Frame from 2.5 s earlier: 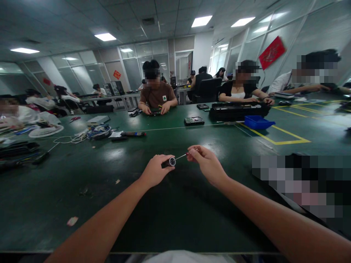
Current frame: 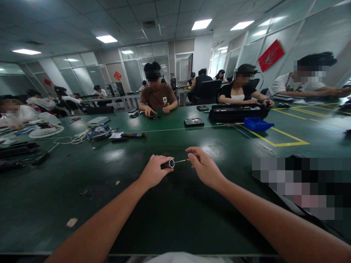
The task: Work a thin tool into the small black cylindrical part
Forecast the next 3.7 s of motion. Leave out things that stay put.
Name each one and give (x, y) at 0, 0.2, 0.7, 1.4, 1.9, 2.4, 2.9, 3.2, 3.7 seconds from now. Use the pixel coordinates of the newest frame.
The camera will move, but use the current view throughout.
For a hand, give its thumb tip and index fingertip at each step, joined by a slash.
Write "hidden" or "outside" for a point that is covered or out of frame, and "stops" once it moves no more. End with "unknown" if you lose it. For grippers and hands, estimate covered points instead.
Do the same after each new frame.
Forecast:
small black cylindrical part with silver rim: (169, 164) (169, 164) (169, 163) (165, 159) (159, 158) (164, 164) (162, 163) (158, 159) (135, 151)
left hand: (172, 169)/(174, 159) (172, 169)/(174, 160) (172, 165)/(175, 157) (170, 163)/(170, 156) (167, 159)/(163, 158) (166, 165)/(170, 162) (165, 164)/(168, 162) (163, 158)/(165, 158) (137, 140)/(137, 140)
right hand: (189, 154)/(185, 152) (190, 154)/(186, 154) (194, 148)/(191, 153) (195, 148)/(193, 152) (194, 149)/(191, 153) (192, 150)/(189, 154) stops

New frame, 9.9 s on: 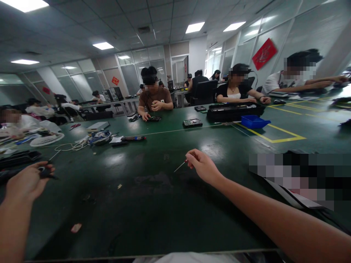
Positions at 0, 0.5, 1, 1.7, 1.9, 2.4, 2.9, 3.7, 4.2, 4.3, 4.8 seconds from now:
small black cylindrical part with silver rim: (45, 173) (138, 148) (162, 161) (166, 160) (167, 161) (168, 163) stops
left hand: (45, 175)/(48, 166) (138, 148)/(142, 140) (161, 167)/(165, 156) (170, 165)/(171, 155) (171, 166)/(173, 156) (171, 167)/(173, 157) (172, 168)/(174, 159) stops
right hand: (187, 155)/(186, 158) (189, 153)/(186, 153) (188, 153)/(185, 155) (187, 155)/(184, 155) (185, 155)/(189, 164) (184, 162)/(183, 162) (188, 157)/(184, 157) (187, 156)/(182, 161) (186, 159)/(181, 159) (186, 160)/(181, 157) (189, 155)/(183, 149)

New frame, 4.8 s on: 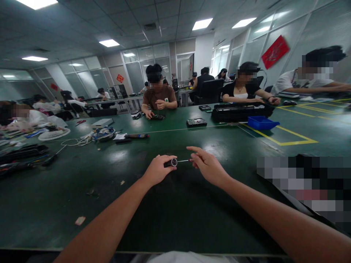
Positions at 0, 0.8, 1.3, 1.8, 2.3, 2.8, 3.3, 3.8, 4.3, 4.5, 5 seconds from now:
left hand: (176, 168)/(178, 158) (175, 168)/(178, 158) (175, 168)/(178, 158) (176, 169)/(179, 159) (177, 165)/(178, 154) (176, 167)/(178, 157) (177, 170)/(179, 159) (175, 163)/(175, 154) (174, 162)/(173, 160) (175, 168)/(177, 168) (175, 170)/(178, 168)
right hand: (193, 155)/(187, 148) (190, 157)/(186, 151) (191, 157)/(188, 148) (192, 154)/(188, 150) (197, 148)/(193, 152) (197, 148)/(194, 151) (196, 150)/(194, 154) (195, 151)/(194, 154) (194, 152)/(192, 155) (193, 153)/(192, 156) (192, 154)/(190, 158)

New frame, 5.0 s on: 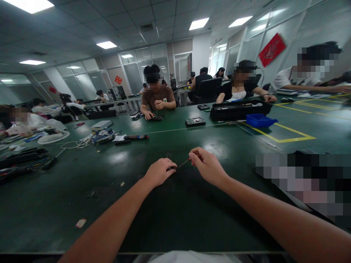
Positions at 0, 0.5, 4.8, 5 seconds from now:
small black cylindrical part with silver rim: (171, 169) (160, 154) hidden hidden
left hand: (175, 170)/(177, 168) (165, 155)/(167, 153) unknown

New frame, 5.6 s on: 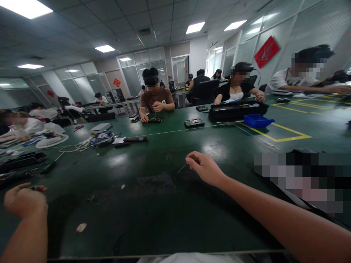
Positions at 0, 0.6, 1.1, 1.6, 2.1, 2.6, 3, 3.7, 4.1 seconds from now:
small black cylindrical part with silver rim: hidden (98, 162) (167, 160) (168, 165) stops
thin screwdriver with red handle: (186, 164) (187, 163) (187, 161) (186, 159) (187, 156) (185, 156) (185, 158) (185, 161) (186, 160)
right hand: (187, 159)/(186, 162) (188, 158)/(187, 161) (188, 159)/(186, 158) (188, 158)/(185, 154) (192, 155)/(189, 153) (190, 156)/(187, 155) (188, 156)/(188, 159) (189, 154)/(195, 168) (189, 155)/(195, 167)

